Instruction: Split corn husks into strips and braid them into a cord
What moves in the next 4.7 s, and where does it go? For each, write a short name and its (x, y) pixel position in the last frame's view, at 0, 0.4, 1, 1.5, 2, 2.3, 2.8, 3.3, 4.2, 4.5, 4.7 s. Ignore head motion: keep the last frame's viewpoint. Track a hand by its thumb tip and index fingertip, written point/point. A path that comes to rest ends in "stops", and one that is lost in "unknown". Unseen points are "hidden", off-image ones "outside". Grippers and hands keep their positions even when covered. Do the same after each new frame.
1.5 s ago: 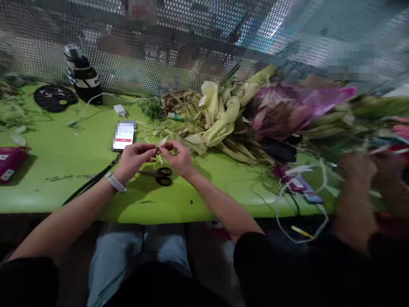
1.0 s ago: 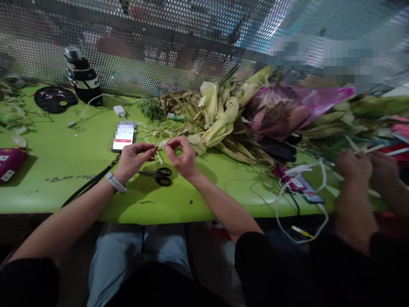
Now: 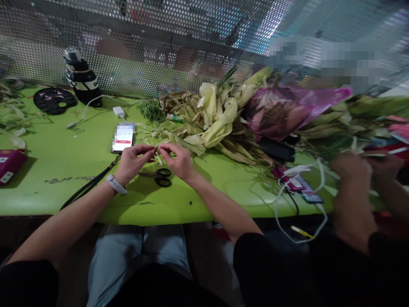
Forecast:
left hand: (157, 152)/(157, 149) (159, 154)/(158, 151) (157, 153)/(157, 151) (158, 153)/(156, 152) (158, 153)/(155, 152) (157, 153)/(156, 151) (160, 154)/(157, 154) (158, 153)/(160, 152) (162, 156)/(162, 159) (156, 150)/(157, 152) (155, 149)/(155, 152)
right hand: (159, 150)/(156, 149) (157, 153)/(156, 154) (158, 147)/(161, 148) (158, 149)/(160, 153) (161, 146)/(163, 151) (166, 141)/(168, 147) (160, 147)/(163, 152) (164, 145)/(165, 149) (161, 147)/(164, 149) (165, 144)/(167, 139) (156, 155)/(158, 152)

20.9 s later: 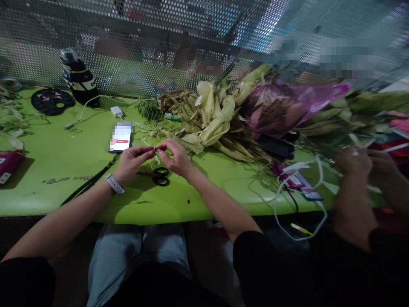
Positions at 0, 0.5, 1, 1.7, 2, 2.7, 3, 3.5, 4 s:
small knotted corn husk strip: (156, 149) (152, 153) (155, 153) (157, 150) (156, 151) (134, 126) (137, 127) (135, 128) (145, 136)
black scissors: (156, 176) (156, 176) (156, 176) (156, 176) (156, 176) (156, 176) (155, 175) (171, 151) (162, 155)
left hand: (155, 154)/(155, 150) (156, 155)/(153, 154) (156, 157)/(156, 156) (157, 154)/(154, 153) (156, 155)/(153, 155) (133, 129)/(131, 131) (135, 131)/(134, 132) (133, 130)/(133, 131) (144, 137)/(143, 138)
right hand: (159, 151)/(156, 151) (151, 154)/(155, 154) (154, 154)/(154, 155) (159, 143)/(160, 145) (153, 150)/(157, 155) (164, 181)/(163, 173) (164, 181)/(163, 175) (168, 159)/(173, 151) (159, 167)/(165, 158)

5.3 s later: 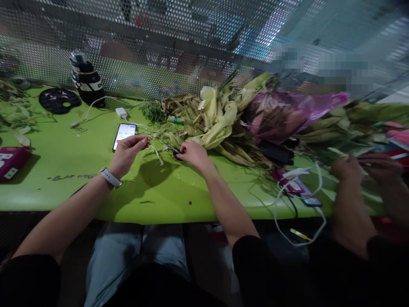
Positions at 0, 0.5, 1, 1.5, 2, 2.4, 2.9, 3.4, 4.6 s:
small knotted corn husk strip: (150, 138) (157, 149) (157, 148) (158, 148) (167, 140) (160, 147) (162, 150) (168, 142) (162, 148)
long twisted corn husk strip: (156, 152) (156, 152) (156, 152) (156, 152) (156, 150) (155, 143) (157, 140) (157, 140) (163, 142)
left hand: (150, 140)/(148, 139) (157, 149)/(156, 147) (156, 150)/(156, 149) (154, 146)/(155, 149) (152, 154)/(152, 151) (154, 149)/(154, 148) (150, 147)/(155, 141) (157, 148)/(154, 139) (162, 155)/(161, 148)
right hand: (176, 155)/(181, 154) (159, 152)/(160, 139) (159, 152)/(153, 147) (161, 148)/(157, 148) (167, 140)/(166, 142) (161, 148)/(161, 149) (164, 152)/(162, 154) (171, 145)/(168, 146) (164, 146)/(163, 147)

